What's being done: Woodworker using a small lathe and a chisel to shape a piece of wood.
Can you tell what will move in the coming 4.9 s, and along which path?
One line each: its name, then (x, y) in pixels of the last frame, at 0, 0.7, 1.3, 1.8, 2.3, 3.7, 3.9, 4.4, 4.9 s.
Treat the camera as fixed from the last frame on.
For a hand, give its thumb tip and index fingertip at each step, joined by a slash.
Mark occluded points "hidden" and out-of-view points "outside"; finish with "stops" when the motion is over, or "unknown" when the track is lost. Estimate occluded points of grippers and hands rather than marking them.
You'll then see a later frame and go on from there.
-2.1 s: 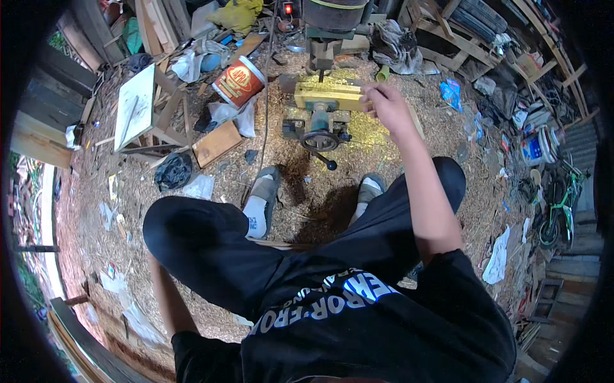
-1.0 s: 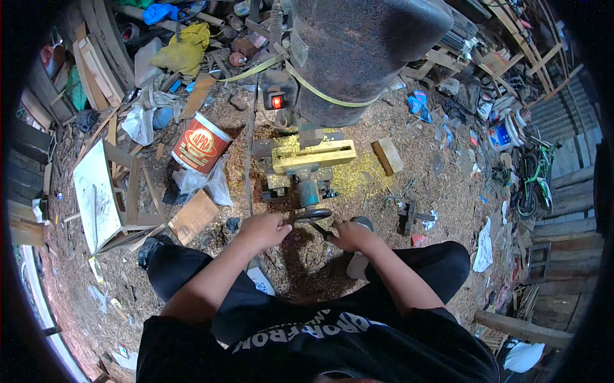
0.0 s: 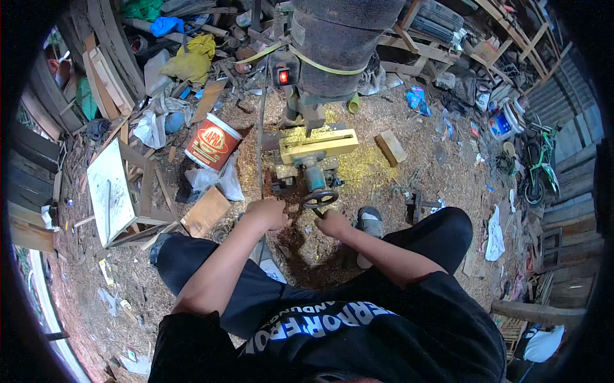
long green feed lever with black grip: hidden hidden hidden hidden outside (435, 39) (468, 113) (450, 127) (386, 129)
short metal lever with black ball knob: (320, 214) (316, 214) (316, 227) (316, 219) stops
left hand: (284, 217)/(279, 210) (275, 229)/(269, 217) (288, 237)/(282, 219) (289, 242)/(283, 218) (353, 255)/(357, 222) (310, 170)/(302, 165) (295, 155)/(297, 156) (274, 183)/(275, 177) (282, 217)/(286, 204)
right hand: (314, 221)/(326, 222) (310, 219)/(321, 222) (306, 210)/(309, 219) (307, 205)/(310, 218) (357, 126)/(353, 127) outside (483, 117)/(433, 124) (500, 145)/(447, 169) (389, 165)/(392, 138)

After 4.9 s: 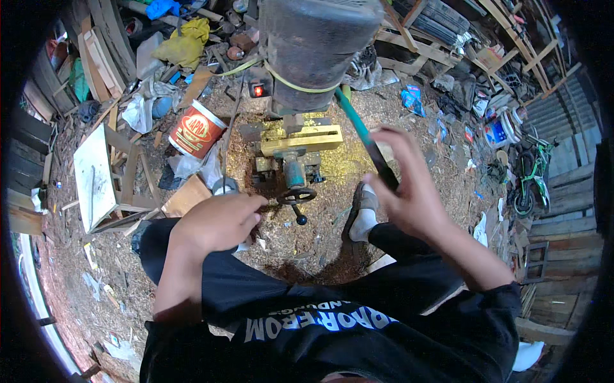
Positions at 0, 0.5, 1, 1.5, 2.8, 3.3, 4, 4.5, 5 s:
long green feed lever with black grip: (365, 137) (357, 156) (333, 162) (329, 156) (357, 146) (410, 45) (400, 43) stops
left hand: (255, 217)/(261, 202) (230, 238)/(238, 215) (230, 231)/(231, 206) (243, 229)/(242, 208) (276, 213)/(284, 184) (303, 102)/(302, 118) (232, 107)/(249, 131) (260, 123)/(264, 138) (299, 117)/(299, 131)
right hand: (367, 174)/(374, 145) (359, 183)/(365, 193) (334, 178)/(337, 176) (328, 176)/(328, 174) (367, 190)/(364, 178) (439, 23)/(419, 10) (337, 156)/(337, 156) (292, 206)/(299, 206) (290, 209)/(292, 211)

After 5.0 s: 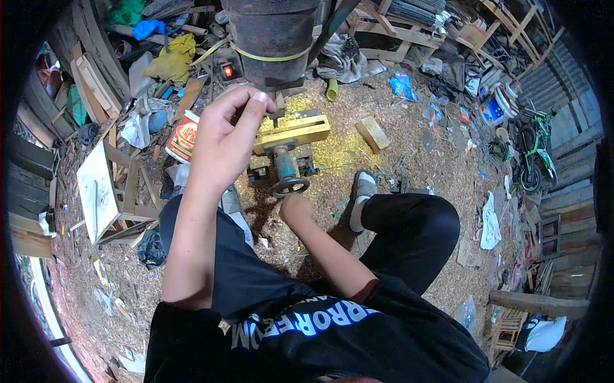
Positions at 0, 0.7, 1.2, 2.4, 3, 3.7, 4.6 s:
long green feed lever with black grip: (336, 19) (336, 19) (336, 19) (336, 19) (360, 80) (362, 129) (344, 157)
short metal lever with black ball knob: (293, 200) (304, 197) (305, 198) (310, 200) stops
left hand: (262, 94)/(268, 109) (295, 74)/(306, 90) (291, 71)/(301, 88) (328, 78)/(328, 92) (323, 73)/(328, 80) (361, 108)/(354, 113) (229, 216)/(237, 195)
right hand: (287, 204)/(290, 206) (297, 202)/(307, 203) (303, 201)/(311, 203) (397, 3)/(378, 4) (415, 69)/(396, 66) (373, 147)/(376, 158) (347, 182)/(342, 196)

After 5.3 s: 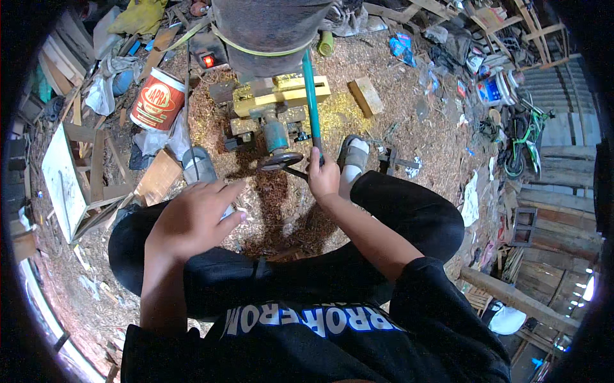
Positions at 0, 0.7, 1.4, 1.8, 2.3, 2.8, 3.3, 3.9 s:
long green feed lever with black grip: (312, 105) (302, 103) (314, 102) (402, 103) outside stops
left hand: (238, 216)/(242, 185) (254, 210)/(252, 184) (255, 208)/(249, 181) (260, 203)/(252, 175) (276, 194)/(265, 175) (269, 212)/(265, 183) (261, 213)/(253, 180) (267, 208)/(261, 175)
right hand: (313, 148)/(315, 162) (306, 148)/(309, 160) (319, 150)/(325, 156) (452, 155)/(428, 144) outside (315, 150)/(312, 157) (311, 155)/(313, 164) (307, 150)/(311, 156)

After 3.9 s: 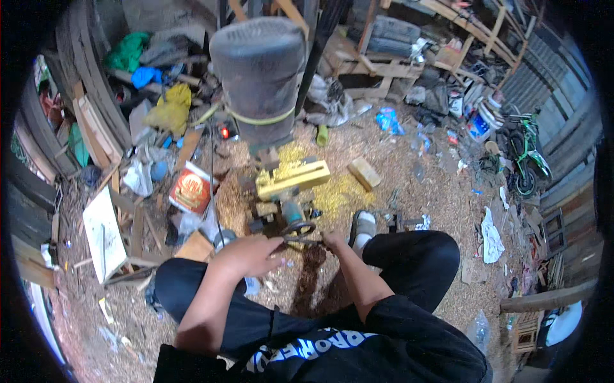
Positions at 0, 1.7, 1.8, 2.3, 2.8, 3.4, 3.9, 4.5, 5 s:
long green feed lever with black grip: (318, 50) (332, 177) (329, 177) (333, 182) (338, 199) (321, 183) (317, 186) (314, 190) (311, 188)
left hand: (284, 260)/(279, 239) (320, 196)/(329, 165) (311, 193)/(326, 164) (313, 182)/(328, 174) (297, 203)/(298, 211) (279, 220)/(275, 218) (283, 225)/(261, 216) (280, 226)/(264, 215) (278, 227)/(264, 215)
right hand: (323, 229)/(328, 235) (369, 218)/(357, 188) (364, 225)/(356, 194) (341, 203)/(350, 219) (353, 211)/(339, 223) (337, 209)/(335, 222) (329, 212)/(330, 220) (323, 212)/(322, 221) (320, 213)/(318, 223)

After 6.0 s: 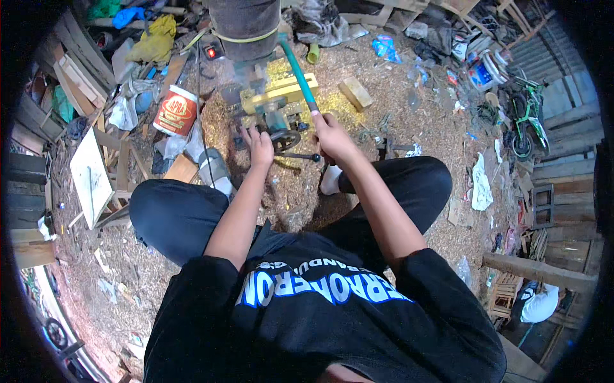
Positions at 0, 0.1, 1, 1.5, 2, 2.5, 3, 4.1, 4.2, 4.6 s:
long green feed lever with black grip: (303, 86) (311, 73) outside outside outside outside outside (317, 86) (318, 84) (317, 81)
left hand: (268, 132)/(259, 120) (276, 130)/(269, 121) (274, 139)/(274, 126) (272, 177)/(271, 162) (270, 175)/(268, 162) (280, 168)/(277, 152) (293, 154)/(293, 140) (325, 73)/(329, 79) (330, 79)/(331, 80) (340, 79)/(339, 80)
right hand: (319, 113)/(321, 122) (323, 107)/(327, 101) (331, 43)/(323, 44) (319, 140)/(322, 153) (318, 145)/(321, 154) (325, 129)/(328, 136) outside (350, 123)/(353, 104) (346, 128)/(350, 113) (332, 132)/(334, 140)

